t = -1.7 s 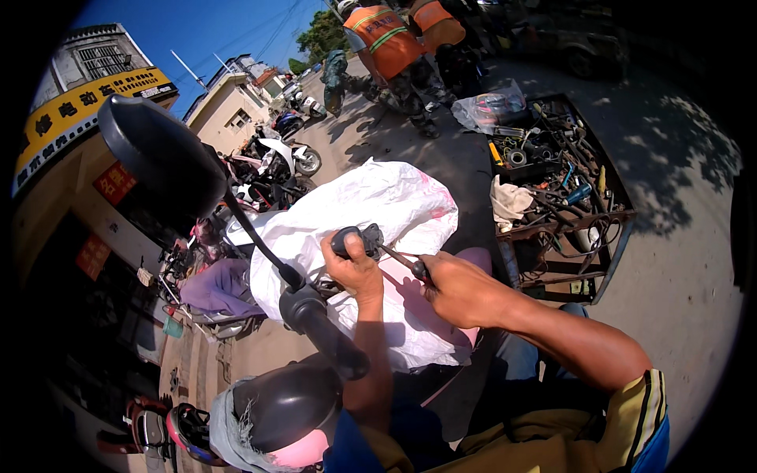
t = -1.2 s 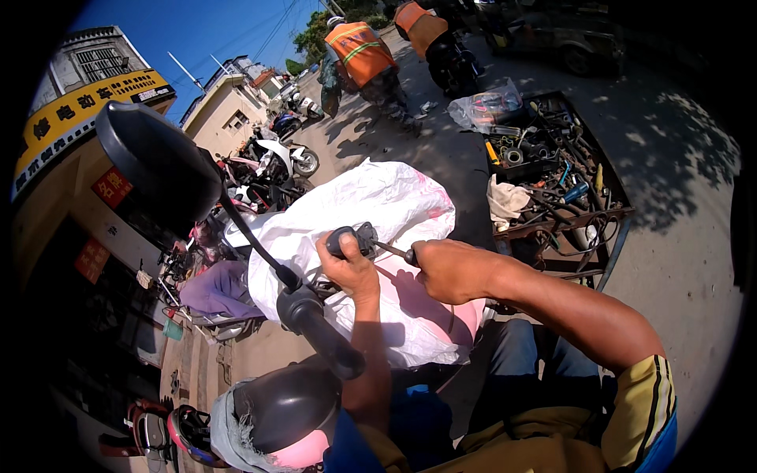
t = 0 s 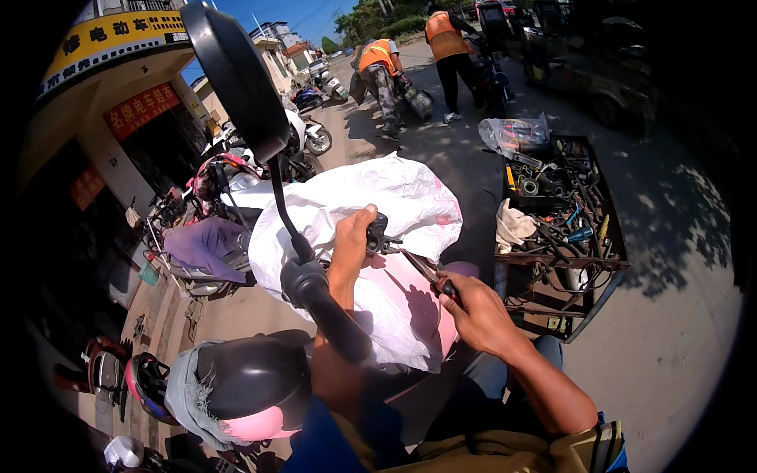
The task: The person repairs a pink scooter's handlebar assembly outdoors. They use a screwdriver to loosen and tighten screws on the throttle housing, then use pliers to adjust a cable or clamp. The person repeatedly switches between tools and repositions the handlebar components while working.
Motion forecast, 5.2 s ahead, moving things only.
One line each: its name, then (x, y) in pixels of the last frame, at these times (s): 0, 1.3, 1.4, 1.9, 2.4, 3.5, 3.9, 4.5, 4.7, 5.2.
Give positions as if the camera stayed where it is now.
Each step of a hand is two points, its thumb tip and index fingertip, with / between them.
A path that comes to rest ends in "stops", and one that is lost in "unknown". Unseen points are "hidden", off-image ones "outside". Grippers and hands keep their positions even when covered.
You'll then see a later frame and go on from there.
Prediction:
black brake lever housing: (376, 235) (391, 255) (391, 256) (393, 259) (396, 267) (380, 280) (381, 275) (384, 277) (385, 276) (395, 266)
red-handled needle-nose pliers: (435, 279) (443, 286) (470, 276) (542, 230) (551, 228) (543, 237) stops
long metal pliers: hidden hidden hidden hidden hidden (570, 157) (568, 156) (570, 160) (585, 153) (605, 148)
left hand: (368, 208)/(377, 227) (399, 232)/(392, 247) (402, 237)/(395, 251) (406, 247)/(398, 256) (413, 267)/(395, 263) (396, 270)/(375, 274) (398, 262)/(378, 267) (397, 261)/(379, 264) (397, 261)/(379, 263) (404, 256)/(394, 258)
right hand: (443, 299)/(442, 286) (449, 299)/(449, 291) (476, 290)/(477, 279) (531, 252)/(542, 229) (554, 243)/(560, 234) (573, 168)/(572, 159) (570, 164)/(571, 160) (570, 161)/(572, 160) (577, 156)/(580, 154) (613, 130)/(603, 127)

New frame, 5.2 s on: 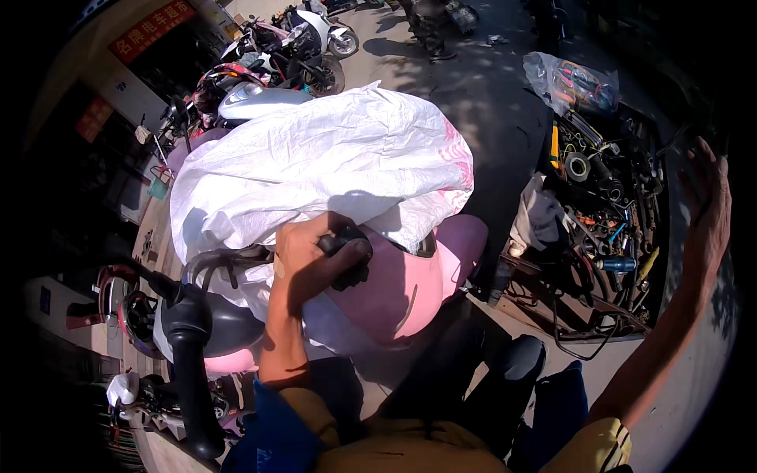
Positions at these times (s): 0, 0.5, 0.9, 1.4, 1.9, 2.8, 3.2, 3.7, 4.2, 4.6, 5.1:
black brake lever housing: (348, 255) (352, 235) (366, 229) (368, 232) (374, 227) (354, 237) (356, 239) (361, 232) (363, 229) (364, 229) (369, 229)
red-handled needle-nose pliers: (572, 252) (572, 252) (572, 252) (572, 252) (572, 252) (576, 243) (578, 239) (414, 338) (386, 317) (388, 316) (385, 310)
long metal pliers: (698, 177) (449, 361) (398, 318) (398, 307) (392, 312) (573, 233) hidden hidden hidden hidden hidden
left hand: (361, 246)/(352, 240) (364, 202)/(364, 223) (372, 200)/(360, 226) (378, 202)/(364, 226) (382, 202)/(365, 224) (377, 232)/(356, 233) (378, 223)/(370, 227) (376, 205)/(358, 224) (379, 203)/(362, 223) stops
right hand: (720, 166)/(703, 144) (429, 397)/(428, 370) (396, 363)/(398, 338) (401, 352)/(403, 329) (397, 354)/(396, 335) (554, 266)/(580, 239) (580, 252)/(594, 237) (426, 349)/(426, 348) (389, 327)/(395, 330) (391, 328)/(399, 332) (383, 321)/(393, 321)

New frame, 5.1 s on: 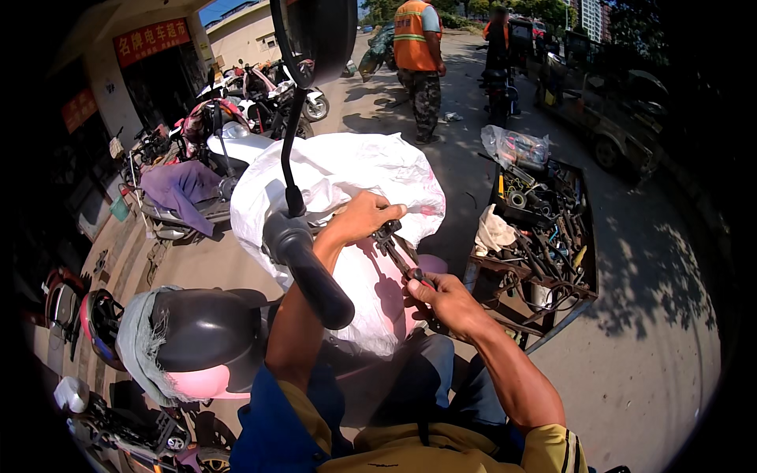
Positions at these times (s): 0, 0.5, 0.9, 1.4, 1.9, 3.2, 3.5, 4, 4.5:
black brake lever housing: (387, 228) (386, 226) (384, 229) (384, 225) (382, 226) (372, 238) (362, 232) (349, 215) (361, 231)
red-handled needle-nose pliers: (410, 271) (411, 271) (409, 273) (410, 270) (412, 270) (414, 278) (413, 265) (427, 266) (404, 276)
left hand: (402, 209)/(381, 225) (400, 206)/(382, 223) (402, 209)/(380, 225) (398, 205)/(384, 220) (397, 206)/(385, 220) (383, 219)/(382, 218) (363, 223)/(364, 207) (343, 201)/(345, 186) (365, 231)/(361, 203)
right hand: (407, 283)/(406, 293) (401, 283)/(403, 285) (398, 285)/(402, 293) (399, 281)/(403, 289) (401, 281)/(407, 294) (425, 295)/(430, 280) (433, 280)/(435, 257) (418, 283)/(414, 281) (393, 292)/(391, 297)

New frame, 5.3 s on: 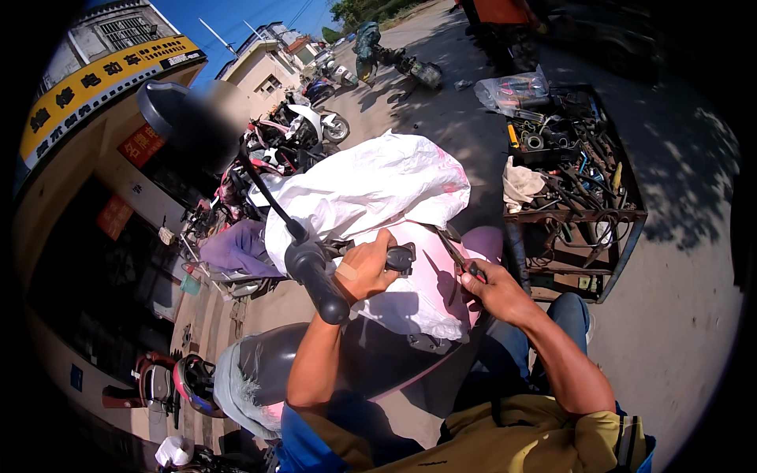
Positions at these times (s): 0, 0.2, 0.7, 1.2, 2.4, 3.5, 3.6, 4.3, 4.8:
black brake lever housing: (399, 258) (361, 224) (348, 225) (344, 235) (353, 261) (348, 275) (347, 284) (341, 284) (334, 281)
red-handled needle-nose pliers: (465, 263) (458, 261) (418, 270) (447, 235) (416, 290) (397, 288) (393, 299) (381, 297) (378, 299)
left hand: (394, 269)/(387, 245) (376, 236)/(355, 220) (364, 237)/(346, 217) (363, 248)/(343, 225) (371, 267)/(348, 246) (343, 294)/(332, 251) (340, 292)/(332, 255) (328, 289)/(335, 268) (325, 286)/(328, 263)
right hand: (460, 280)/(460, 276) (453, 276)/(461, 264) (415, 293)/(423, 277) (447, 258)/(449, 239) (421, 315)/(428, 294) (423, 314)/(424, 306) (420, 319)/(419, 310) (411, 329)/(408, 316) (403, 333)/(403, 321)

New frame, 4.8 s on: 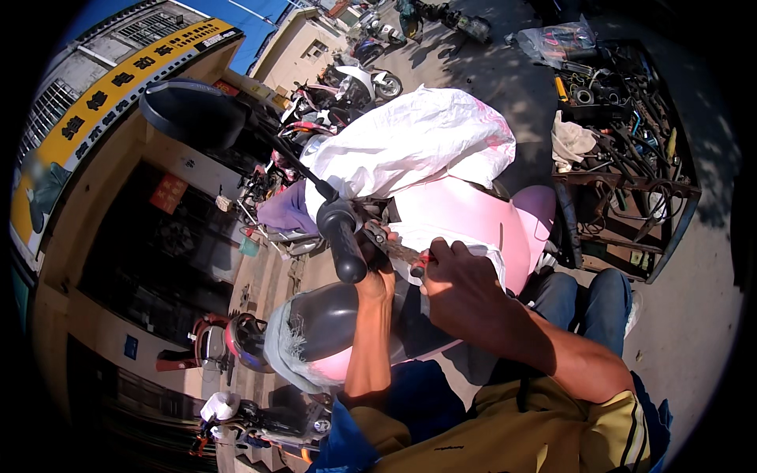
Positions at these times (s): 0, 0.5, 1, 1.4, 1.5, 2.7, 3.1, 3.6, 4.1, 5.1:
black brake lever housing: (374, 238) (373, 235) (376, 231) (375, 231) (377, 230) (375, 232) (372, 227) (408, 223) (400, 176) (417, 175)
red-handled needle-nose pliers: (414, 258) (413, 258) (415, 251) (416, 253) (418, 253) (414, 258) (429, 251) (493, 265) (578, 294) hidden
left hand: (363, 243)/(369, 220) (350, 242)/(362, 216) (360, 236)/(363, 214) (367, 239)/(369, 216) (368, 236)/(371, 214) (356, 232)/(354, 213) (359, 227)/(349, 211) (423, 235)/(404, 202) (389, 160)/(395, 153) (405, 155)/(415, 154)
right hand: (437, 294)/(439, 282) (435, 294)/(437, 284) (443, 286)/(442, 275) (438, 288)/(440, 277) (439, 288)/(440, 273) (431, 292)/(433, 278) (441, 282)/(446, 265) (491, 287)/(491, 277) (575, 318)/(574, 313) (583, 318)/(586, 309)

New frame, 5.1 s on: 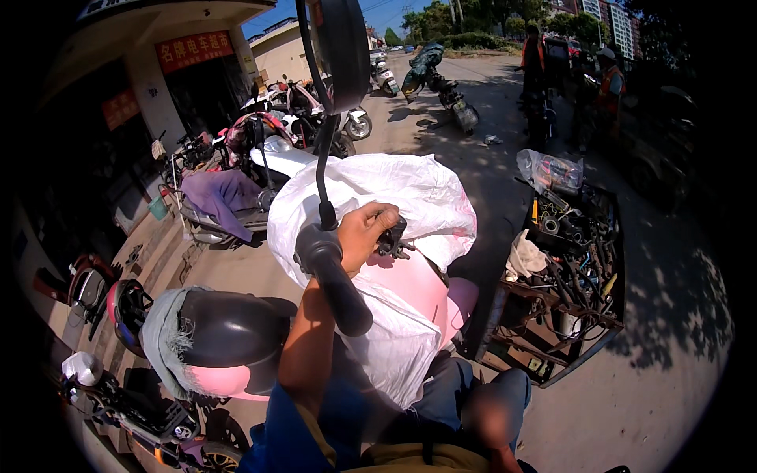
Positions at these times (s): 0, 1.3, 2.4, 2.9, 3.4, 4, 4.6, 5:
black brake lever housing: (392, 235) (325, 317) (347, 329) (331, 325) (323, 325) (328, 326) (324, 324) (323, 321)
left hand: (393, 213)/(395, 214) (316, 313)/(307, 302) (345, 333)/(332, 320) (319, 324)/(320, 314) (304, 317)/(321, 314) (310, 318)/(324, 307) (305, 315)/(320, 310) (307, 312)/(322, 314)
right hand: (480, 404)/(483, 397) (487, 404)/(489, 396) (495, 405)/(493, 398) (495, 403)/(493, 394) (494, 402)/(492, 393) (497, 402)/(493, 397) (495, 407)/(493, 400) (487, 410)/(485, 401)

